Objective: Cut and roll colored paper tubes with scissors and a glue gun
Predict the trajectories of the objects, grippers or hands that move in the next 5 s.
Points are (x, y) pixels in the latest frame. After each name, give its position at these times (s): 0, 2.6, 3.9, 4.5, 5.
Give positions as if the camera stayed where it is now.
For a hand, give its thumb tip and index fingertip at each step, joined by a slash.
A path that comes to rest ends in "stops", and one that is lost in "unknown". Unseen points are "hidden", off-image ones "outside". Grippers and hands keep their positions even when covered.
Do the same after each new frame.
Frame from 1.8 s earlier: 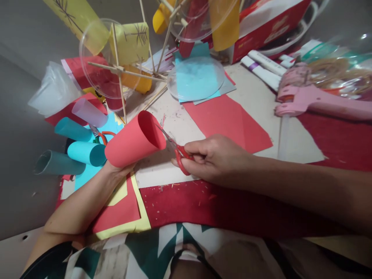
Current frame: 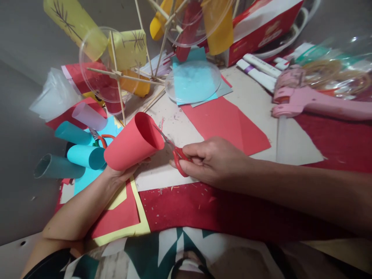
small red-handled scissors: (176, 152) (176, 154) (177, 153) (176, 151) (180, 140)
left hand: (146, 141)/(144, 135) (137, 139)/(124, 126) unknown
right hand: (174, 162)/(196, 171) (172, 164)/(196, 173) (174, 162)/(194, 173) (175, 161)/(197, 171) (174, 149)/(199, 162)

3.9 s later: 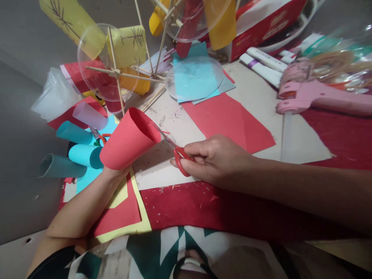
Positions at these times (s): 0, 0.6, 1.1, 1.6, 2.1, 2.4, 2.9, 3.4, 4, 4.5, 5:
red paper tube: hidden (130, 140) (130, 143) (129, 145) (124, 159) (132, 147) (116, 164) (111, 172) (115, 186) (117, 203) (133, 169)
small red-handled scissors: (177, 151) (177, 149) (180, 138) (186, 139) (186, 137) (182, 141) (182, 145) (183, 153) (185, 149) (180, 162) (211, 107)
right hand: (174, 161)/(196, 172) (176, 160)/(198, 169) (175, 148)/(200, 161) (169, 147)/(199, 157) (173, 145)/(197, 158) (172, 151)/(195, 162) (166, 158)/(194, 164) (162, 169)/(201, 166) (167, 171)/(187, 166) (165, 188)/(188, 172) (208, 135)/(182, 125)

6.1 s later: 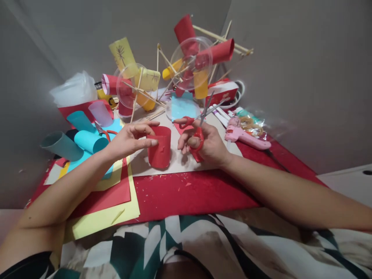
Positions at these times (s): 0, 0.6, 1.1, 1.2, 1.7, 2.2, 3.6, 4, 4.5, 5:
red paper tube: (159, 147) (166, 126) (169, 123) (171, 118) (166, 122) (163, 115) (164, 123) (153, 127) (143, 131) (135, 134)
small red-handled scissors: (199, 122) (184, 136) (192, 130) (196, 127) (191, 125) (205, 115) (194, 119) (203, 116) (183, 129) (179, 134)
left hand: (162, 144)/(153, 143) (169, 138)/(167, 138) (158, 127)/(154, 104) (151, 117)/(145, 101) (147, 108)/(144, 108) (153, 119)/(149, 117) (152, 134)/(148, 106) unknown
right hand: (184, 141)/(174, 126) (173, 158)/(176, 138) (176, 150)/(183, 134) (178, 146)/(185, 131) (176, 146)/(180, 134) (187, 127)/(188, 122) (179, 135)/(184, 119) (186, 131)/(184, 123) (173, 137)/(188, 146) (171, 140)/(186, 148)

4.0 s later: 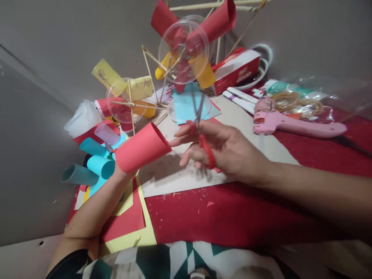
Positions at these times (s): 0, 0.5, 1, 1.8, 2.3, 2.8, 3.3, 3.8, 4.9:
red paper tube: (151, 145) (144, 149) (138, 153) (155, 151) (161, 144) (160, 140) (152, 141) stops
small red-handled scissors: (199, 130) (183, 144) (181, 149) (191, 136) (199, 115) (197, 120) (201, 111) (183, 141) (182, 145)
right hand: (179, 158)/(179, 141) (169, 161)/(195, 163) (170, 162)/(194, 163) (177, 157)/(181, 160) (188, 126)/(187, 142) (182, 135)/(181, 140) (185, 121)/(188, 137) (170, 156)/(200, 158) (171, 159)/(203, 163)

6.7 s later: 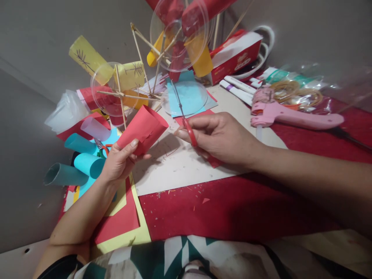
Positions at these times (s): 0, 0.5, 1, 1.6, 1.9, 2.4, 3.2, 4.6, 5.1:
red paper tube: (142, 133) (146, 154) (151, 141) (152, 147) (151, 161) (134, 152) (138, 158) (135, 158) (37, 151)
small red-handled scissors: (184, 120) (188, 109) (184, 113) (181, 127) (175, 145) (184, 130) (186, 123) hidden hidden
right hand: (167, 136)/(190, 146) (180, 114)/(173, 125) (179, 129)/(175, 138) (173, 149)/(167, 145) (167, 175)/(159, 158) (172, 149)/(166, 134) (173, 143)/(167, 134) unknown

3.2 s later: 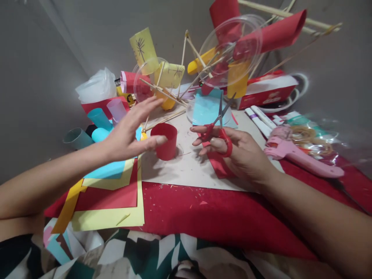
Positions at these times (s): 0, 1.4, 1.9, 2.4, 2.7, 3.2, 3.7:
red paper tube: (164, 142) (156, 143) (67, 108) (76, 114) (76, 111) (70, 117) (70, 117)
small red-handled scissors: (219, 126) hidden hidden (205, 142) (201, 143) stops
left hand: (164, 142)/(167, 101) (159, 142)/(141, 147) (67, 108)/(56, 110) (73, 117)/(69, 119) (79, 112)/(71, 106) (103, 109)/(102, 102) (100, 118)/(98, 118)

